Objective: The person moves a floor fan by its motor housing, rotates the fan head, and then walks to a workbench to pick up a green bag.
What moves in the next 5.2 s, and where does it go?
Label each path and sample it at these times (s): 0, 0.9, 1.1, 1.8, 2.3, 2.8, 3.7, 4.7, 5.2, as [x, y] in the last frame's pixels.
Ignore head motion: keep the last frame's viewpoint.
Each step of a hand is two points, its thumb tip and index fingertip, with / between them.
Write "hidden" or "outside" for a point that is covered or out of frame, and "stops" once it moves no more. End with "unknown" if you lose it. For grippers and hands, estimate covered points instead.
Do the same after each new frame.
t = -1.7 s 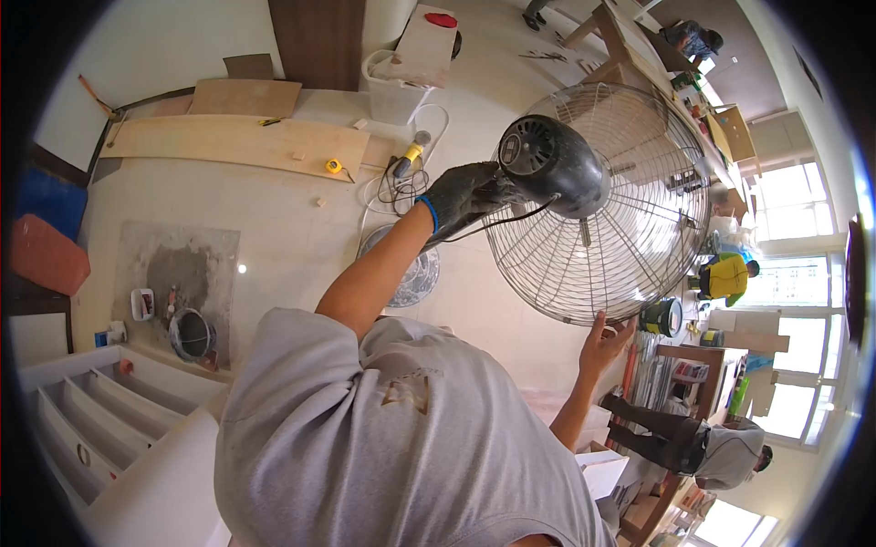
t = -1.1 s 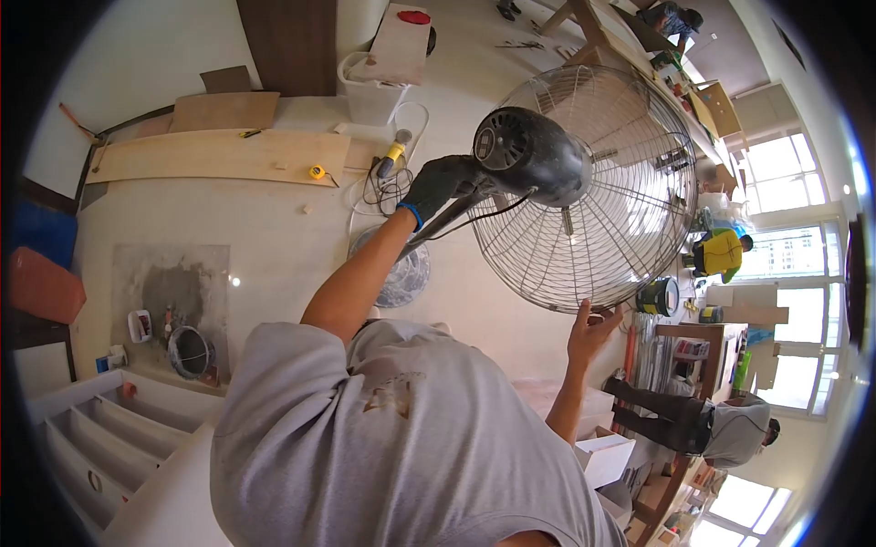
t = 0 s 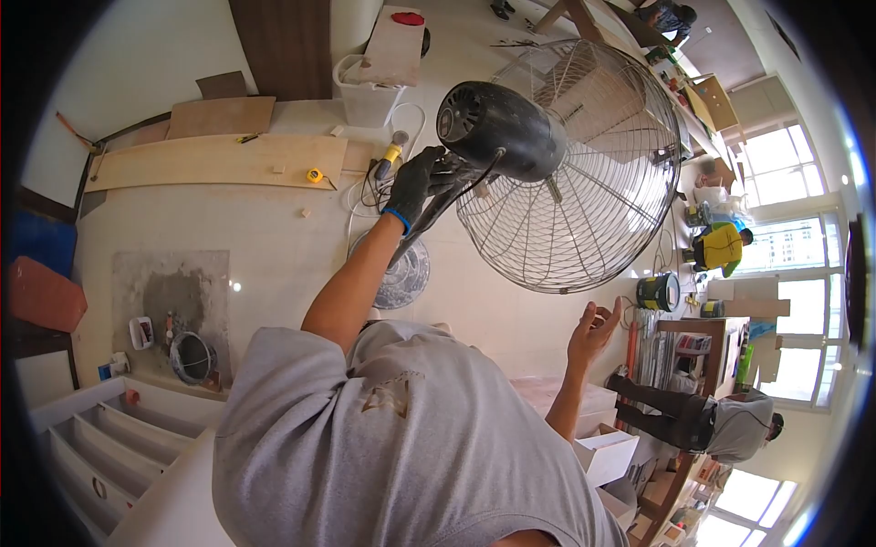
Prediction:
black pedestal fan with wire cage: [530, 145] [518, 143] [516, 142] [513, 139] [509, 136] [532, 147] [546, 173] [567, 193] [561, 187]
left hand: [432, 150]/[447, 154] [408, 139]/[423, 141] [409, 146]/[426, 149] [410, 150]/[425, 155] [416, 156]/[426, 158] [451, 180]/[453, 178] [476, 190]/[482, 191] [498, 187]/[503, 185] [480, 179]/[484, 173]
right hand: [591, 305]/[618, 297] [613, 305]/[638, 295] [620, 304]/[647, 293] [611, 286]/[653, 273] [583, 270]/[609, 257] [598, 265]/[609, 261] [608, 276]/[607, 270] [599, 302]/[593, 296] [595, 302]/[590, 298]

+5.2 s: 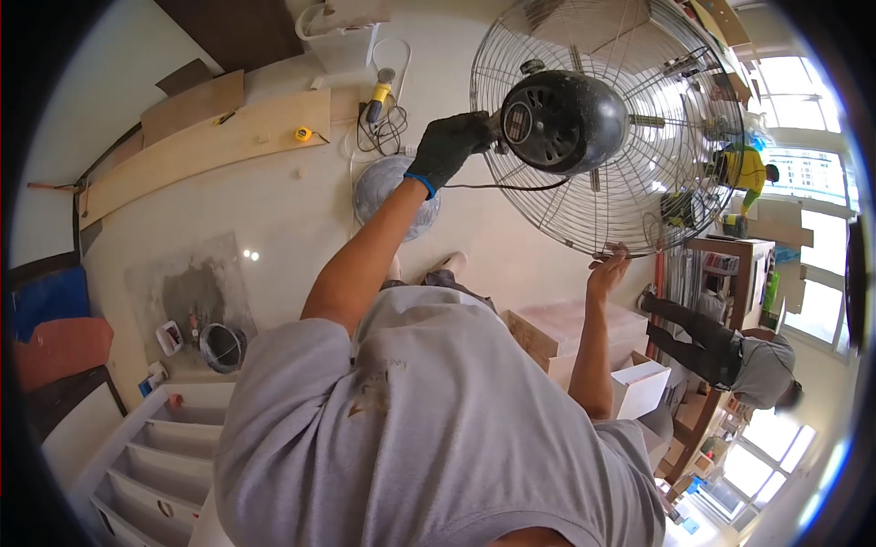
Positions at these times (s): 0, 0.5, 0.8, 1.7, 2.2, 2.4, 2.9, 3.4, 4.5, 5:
black pedestal fan with wire cage: [579, 124] [577, 145] [578, 148] [587, 164] [592, 168] [596, 168] [595, 170] [594, 168] [581, 167] [590, 153]
left hand: [481, 127]/[486, 118] [493, 82]/[491, 76] [506, 72]/[502, 78] [513, 66]/[507, 76] [502, 70]/[499, 86] [501, 74]/[500, 87] [502, 79]/[500, 90] [501, 75]/[498, 90] [493, 166]/[485, 143] [494, 153]/[493, 149]
right hand: [625, 250]/[619, 242] [624, 259]/[618, 247] [624, 257]/[619, 245] [617, 262]/[616, 254] [608, 268]/[615, 262] [608, 268]/[610, 265] [608, 265]/[610, 262] [606, 266]/[611, 262] [498, 294]/[504, 287] [614, 273]/[615, 264]

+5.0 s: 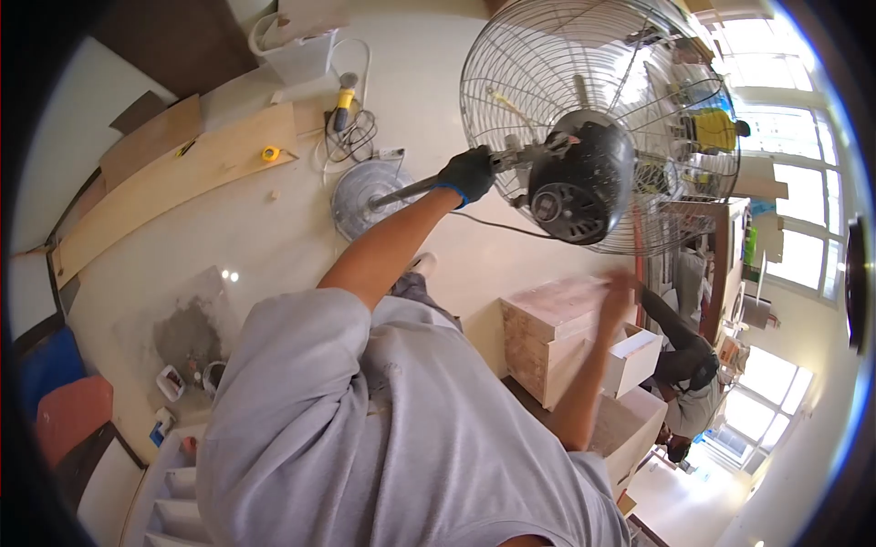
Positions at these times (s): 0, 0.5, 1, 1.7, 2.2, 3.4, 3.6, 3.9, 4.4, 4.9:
black pedestal fan with wire cage: [586, 164] [583, 169] [577, 176] [555, 182] [580, 195] [603, 228] [599, 227] [589, 211] [585, 204] [580, 199]
left hand: [491, 169]/[488, 165] [489, 173]/[484, 170] [503, 182]/[494, 181] [465, 208]/[466, 187] [497, 205]/[487, 149] [588, 245]/[596, 157] [588, 240]/[594, 154] [585, 212]/[582, 131] [591, 217]/[583, 138] [592, 221]/[584, 144]
right hand: [615, 278]/[615, 269] [700, 222]/[709, 223] [708, 227]/[720, 231] [704, 271]/[727, 284] [712, 271]/[728, 286] [693, 319]/[713, 319] [545, 305]/[547, 295] [461, 286]/[467, 274] [508, 240]/[492, 233] [533, 219]/[493, 205]

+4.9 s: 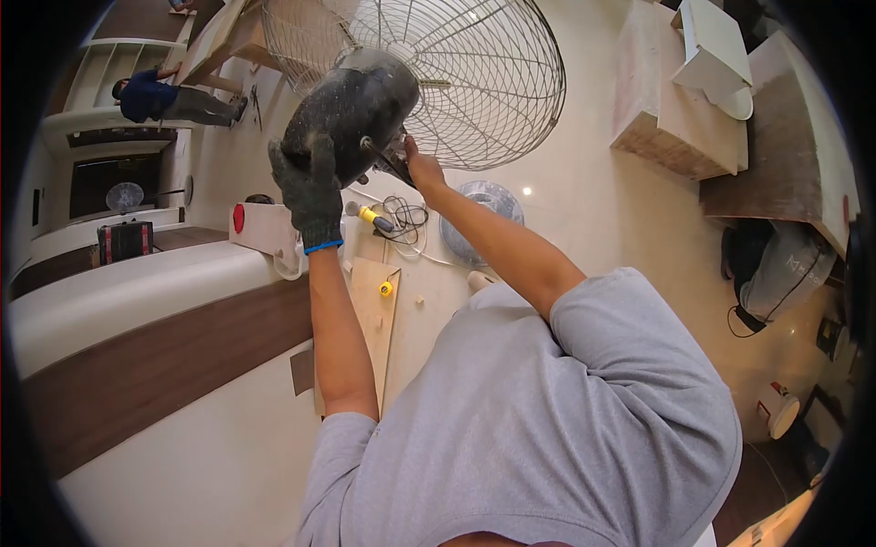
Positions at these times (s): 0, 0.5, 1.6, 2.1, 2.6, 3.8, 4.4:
left hand: [323, 140]/[279, 142] [321, 135]/[278, 146] [333, 136]/[273, 145] [319, 152]/[263, 158] [299, 173]/[254, 174] [293, 174]/[254, 175] [290, 192]/[258, 195]
right hand: [410, 136]/[406, 163] [408, 150]/[408, 153] [465, 185]/[458, 208] [473, 191]/[470, 211] [507, 198]/[500, 212] [538, 161]/[552, 154] [535, 170]/[545, 166]

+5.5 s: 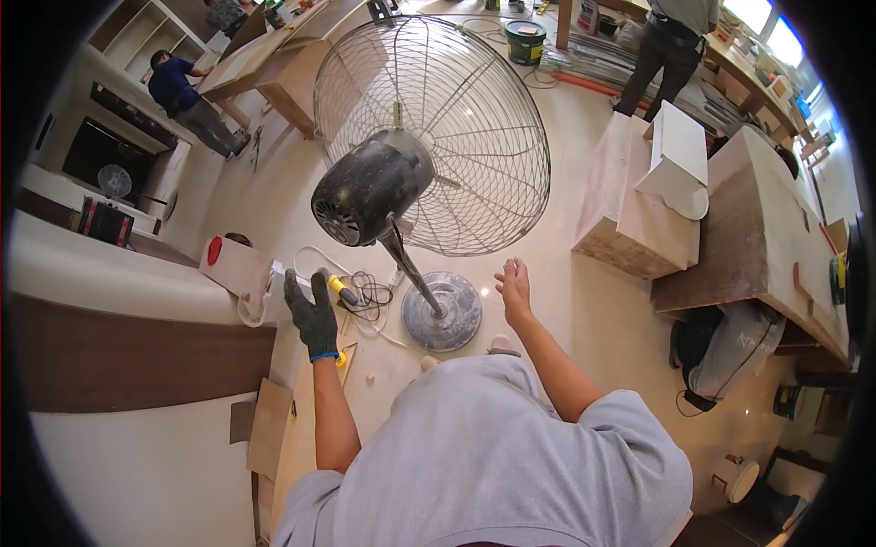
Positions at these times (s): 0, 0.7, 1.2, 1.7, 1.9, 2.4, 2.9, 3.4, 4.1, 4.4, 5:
left hand: [319, 277]/[291, 272] [323, 280]/[301, 276] [360, 273]/[354, 263] [369, 262]/[367, 252] [370, 265]/[368, 258] [365, 276]/[363, 270] [362, 281]/[362, 275] [359, 284]/[361, 280] [358, 314]/[358, 314] [321, 271]/[320, 262] [350, 316]/[347, 299]
right hand: [509, 260]/[513, 259] [505, 267]/[503, 268] [499, 269]/[488, 272] [503, 273]/[489, 279] [503, 273]/[489, 279] [497, 273]/[483, 279] [491, 272]/[478, 279] [489, 272]/[476, 279] [492, 289]/[487, 291] [448, 274]/[457, 253] [341, 323]/[332, 330]

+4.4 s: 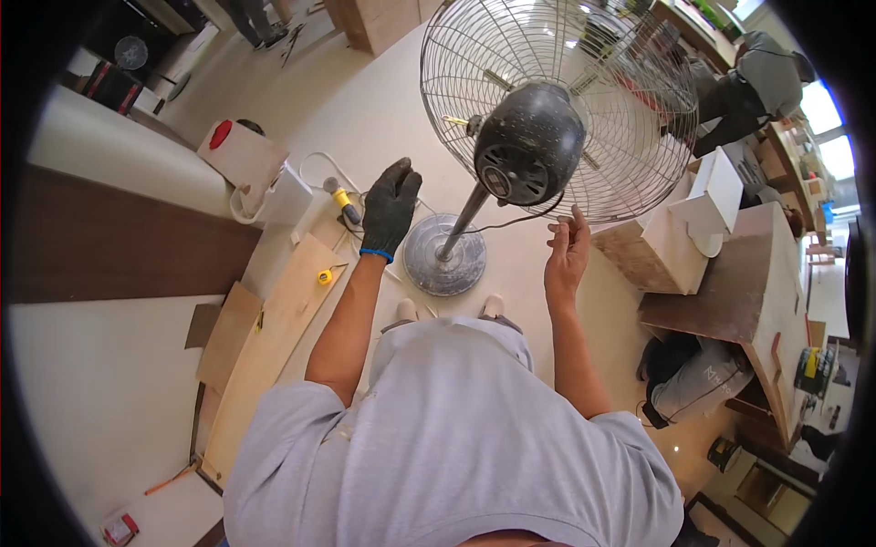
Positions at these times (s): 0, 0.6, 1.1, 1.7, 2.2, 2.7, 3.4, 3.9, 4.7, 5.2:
black pedestal fan with wire cage: [535, 134] [535, 134] [535, 134] [535, 134] [535, 134] [535, 134] [526, 129] [506, 127] [539, 142] [542, 134]
left hand: [414, 177]/[408, 166] [415, 237]/[420, 217] [335, 323]/[330, 320] [358, 252]/[358, 250] [408, 168]/[410, 146] [441, 136]/[450, 112] [458, 128]/[452, 125] [453, 126]/[449, 126] [470, 125]/[476, 139] [470, 120]/[473, 141]
right hand: [560, 228]/[571, 211] [413, 242]/[392, 247] [498, 320]/[500, 321] [501, 329]/[506, 330] [504, 353]/[508, 354] [510, 362]/[513, 363] [510, 328]/[511, 329] [513, 172]/[518, 136] [509, 139]/[534, 114] [512, 119]/[544, 105]

